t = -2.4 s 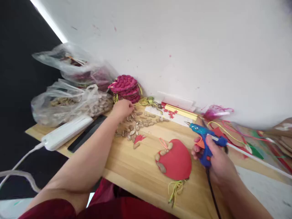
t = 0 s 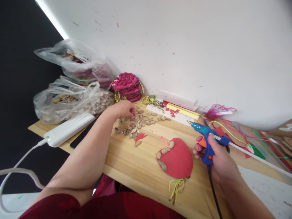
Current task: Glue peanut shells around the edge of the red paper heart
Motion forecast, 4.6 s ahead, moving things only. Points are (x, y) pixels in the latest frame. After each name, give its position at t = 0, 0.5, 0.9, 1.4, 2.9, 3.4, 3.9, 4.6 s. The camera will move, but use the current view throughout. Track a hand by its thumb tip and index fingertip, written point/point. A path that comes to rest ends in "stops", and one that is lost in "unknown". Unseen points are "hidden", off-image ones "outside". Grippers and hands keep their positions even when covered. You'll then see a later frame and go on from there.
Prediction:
left hand: (131, 117)/(133, 117) (132, 117)/(133, 117) (133, 115)/(136, 115) (132, 112)/(135, 112) (127, 118)/(131, 118) (127, 115)/(129, 114) (128, 115)/(128, 114) (118, 128)/(121, 127)

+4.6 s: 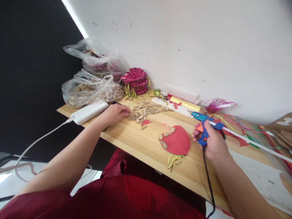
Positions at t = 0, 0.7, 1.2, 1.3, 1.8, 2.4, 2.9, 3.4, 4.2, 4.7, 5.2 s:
left hand: (128, 114)/(130, 114) (130, 116)/(132, 116) (130, 118)/(130, 118) (130, 116)/(129, 117) (134, 117)/(136, 116) (131, 118)/(131, 117) (138, 117)/(140, 117) (138, 114)/(139, 113) (142, 113)/(143, 115) (146, 113)/(147, 114) (160, 115)/(161, 115)

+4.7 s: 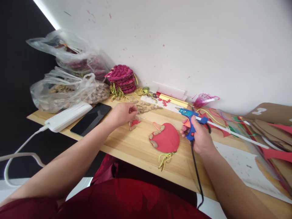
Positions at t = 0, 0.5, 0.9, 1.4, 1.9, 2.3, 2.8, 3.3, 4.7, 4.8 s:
left hand: (134, 113)/(135, 113) (150, 114)/(151, 113) (145, 103)/(142, 107) (139, 111)/(141, 112) (137, 110)/(138, 111) (126, 105)/(129, 105) (134, 108)/(137, 109) stops

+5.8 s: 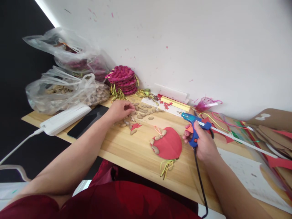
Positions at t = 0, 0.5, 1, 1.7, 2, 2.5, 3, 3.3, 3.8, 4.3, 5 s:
left hand: (134, 110)/(134, 111) (133, 105)/(135, 105) (125, 111)/(130, 112) (122, 116)/(125, 116) (124, 115)/(126, 115) (123, 117)/(127, 117) (127, 122)/(128, 123) (126, 121)/(128, 121) (126, 121)/(129, 121) (128, 120)/(128, 121) (114, 122)/(120, 119)

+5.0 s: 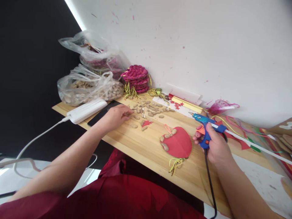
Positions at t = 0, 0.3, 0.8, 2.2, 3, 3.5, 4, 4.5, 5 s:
left hand: (127, 117)/(132, 114) (130, 115)/(135, 115) (122, 123)/(133, 122) (147, 124)/(148, 125) (137, 123)/(142, 125) (135, 122)/(140, 123) (136, 121)/(137, 121) (136, 119)/(141, 120) (145, 120)/(149, 120)

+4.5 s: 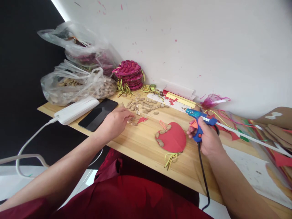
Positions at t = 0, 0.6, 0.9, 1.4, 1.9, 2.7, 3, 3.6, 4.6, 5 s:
left hand: (130, 116)/(135, 117) (139, 117)/(144, 117) (142, 119)/(144, 118) (133, 103)/(135, 104) (136, 104)/(137, 107) (137, 111)/(138, 112) (134, 107)/(136, 108) (132, 113)/(139, 113) (137, 110)/(139, 113) (137, 112)/(139, 114)

